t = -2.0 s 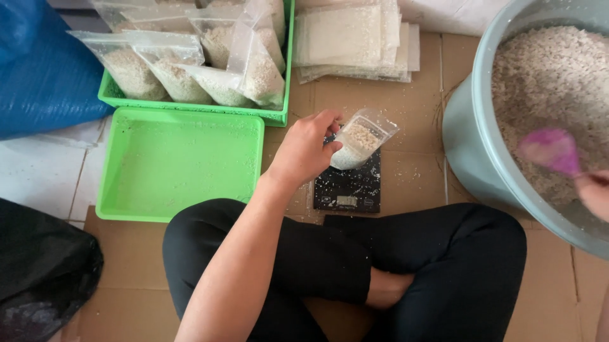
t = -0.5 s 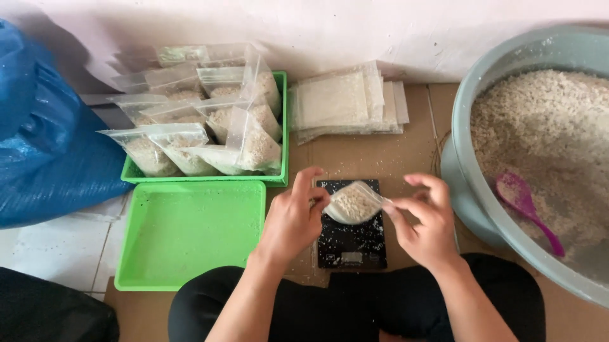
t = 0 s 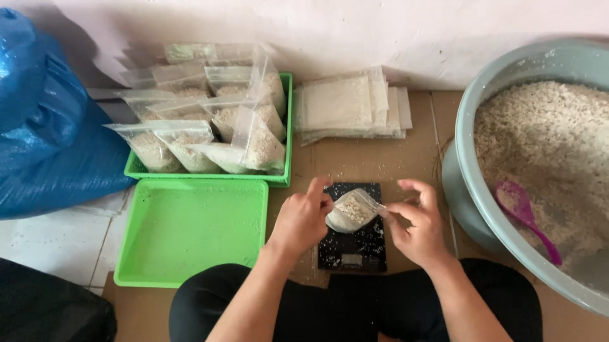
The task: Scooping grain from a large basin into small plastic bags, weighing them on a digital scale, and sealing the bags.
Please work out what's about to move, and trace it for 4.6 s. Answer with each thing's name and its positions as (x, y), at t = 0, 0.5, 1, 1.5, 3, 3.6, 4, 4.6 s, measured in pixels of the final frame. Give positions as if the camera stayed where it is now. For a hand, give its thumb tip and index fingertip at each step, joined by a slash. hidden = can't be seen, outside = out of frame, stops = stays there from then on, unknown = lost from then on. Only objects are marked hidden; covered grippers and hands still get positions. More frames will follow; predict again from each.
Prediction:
clear zip bag filled with grain: (352, 211) (359, 209) (361, 210) (361, 220) (363, 216) (365, 218) stops
left hand: (325, 209)/(330, 185) (325, 208)/(330, 183) (355, 241)/(356, 170) (357, 225)/(365, 182) (346, 212)/(346, 186) (354, 212)/(354, 193) (357, 216)/(361, 184) (360, 218)/(364, 185)
right hand: (382, 209)/(385, 213) (394, 212)/(396, 207) (364, 235)/(370, 193) (365, 221)/(367, 216) (375, 213)/(378, 207) (373, 216)/(375, 209) (367, 218)/(371, 212) (364, 218)/(369, 213)

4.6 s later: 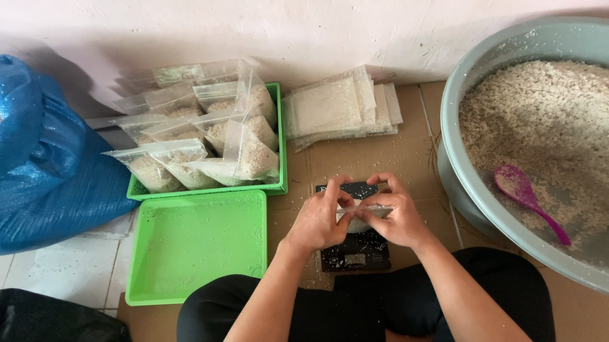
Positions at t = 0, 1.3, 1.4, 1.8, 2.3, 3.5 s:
left hand: (350, 216)/(351, 183) (354, 214)/(362, 188) (354, 214)/(361, 186) (355, 214)/(362, 186) (338, 216)/(347, 188) (330, 214)/(336, 192)
right hand: (356, 216)/(360, 210) (375, 216)/(378, 212) (374, 213)/(377, 213) (379, 211)/(382, 211) (377, 211)/(380, 208) (382, 206)/(382, 202)

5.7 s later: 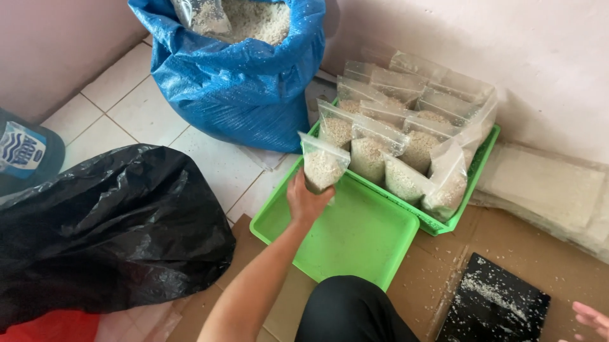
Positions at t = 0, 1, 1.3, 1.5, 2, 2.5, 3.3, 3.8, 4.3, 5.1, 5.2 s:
clear zip bag filled with grain: (323, 164) (308, 170) stops
clear plastic zip bag: (542, 185) (542, 185) (542, 185) (542, 185) (552, 187) (562, 183) (577, 327) outside outside outside outside
left hand: (332, 189)/(302, 164) (429, 233)/(433, 217) (513, 246)/(485, 204) (526, 202)/(469, 185) (520, 190)/(476, 189) (516, 186)/(516, 191) (544, 305)/(536, 298) outside/(558, 301) outside/(571, 328) outside unknown
right hand: (588, 336)/(571, 300) (568, 341)/(586, 310) outside/(559, 316) outside/(557, 320) outside/(557, 314) (545, 340)/(554, 311) outside outside outside outside outside

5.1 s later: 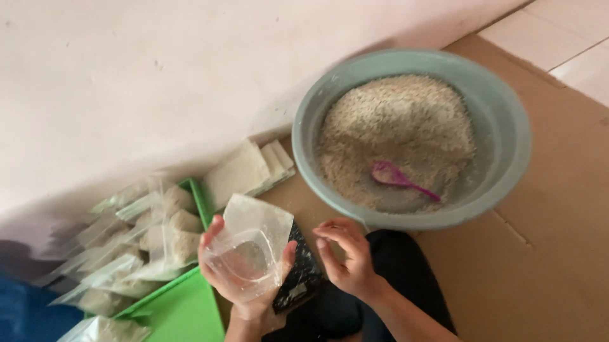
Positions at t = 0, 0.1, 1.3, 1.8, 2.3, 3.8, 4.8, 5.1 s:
pink plastic scoop: (398, 179) (398, 179) (393, 178) (386, 167) (385, 156) (399, 137) (373, 127) (434, 147)
clear plastic zip bag: (250, 245) (271, 207) (341, 155) (339, 157) (336, 156) (341, 156) stops
left hand: (295, 235)/(202, 238) (318, 204)/(224, 193) (365, 165)/(322, 142) stops
right hand: (320, 239)/(316, 229) (355, 204)/(351, 203) (418, 197)/(418, 195) (400, 164)/(409, 173) (391, 163)/(404, 171) (426, 137)/(422, 142) (399, 134)/(406, 136) (452, 145)/(464, 148)

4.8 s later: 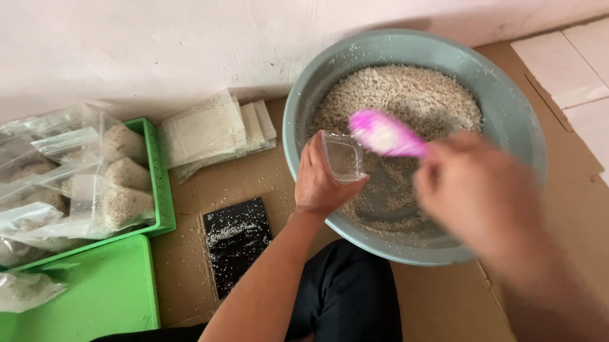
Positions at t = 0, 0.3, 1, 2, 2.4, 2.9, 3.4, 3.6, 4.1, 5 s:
pink plastic scoop: (395, 138) (444, 170) (381, 209) (430, 170) (391, 146) (378, 153) (378, 176) (365, 190) (365, 178) (401, 137)
right hand: (431, 164)/(437, 166) (467, 177)/(479, 184) (393, 200)/(408, 208) (462, 187)/(456, 187) (425, 167)/(419, 159) (418, 175)/(417, 169) (394, 182)/(401, 188) (367, 192)/(375, 199) (376, 185)/(379, 191) (429, 161)/(427, 155)

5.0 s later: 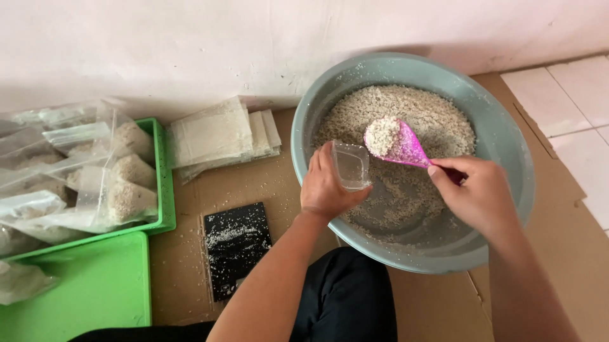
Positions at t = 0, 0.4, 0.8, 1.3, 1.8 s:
pink plastic scoop: (405, 147) (383, 157) (387, 153) (421, 209) (379, 156)
right hand: (431, 170)/(429, 165) (417, 181)/(415, 175) (424, 179)/(424, 174) (444, 224)/(450, 234) (393, 168)/(395, 171)

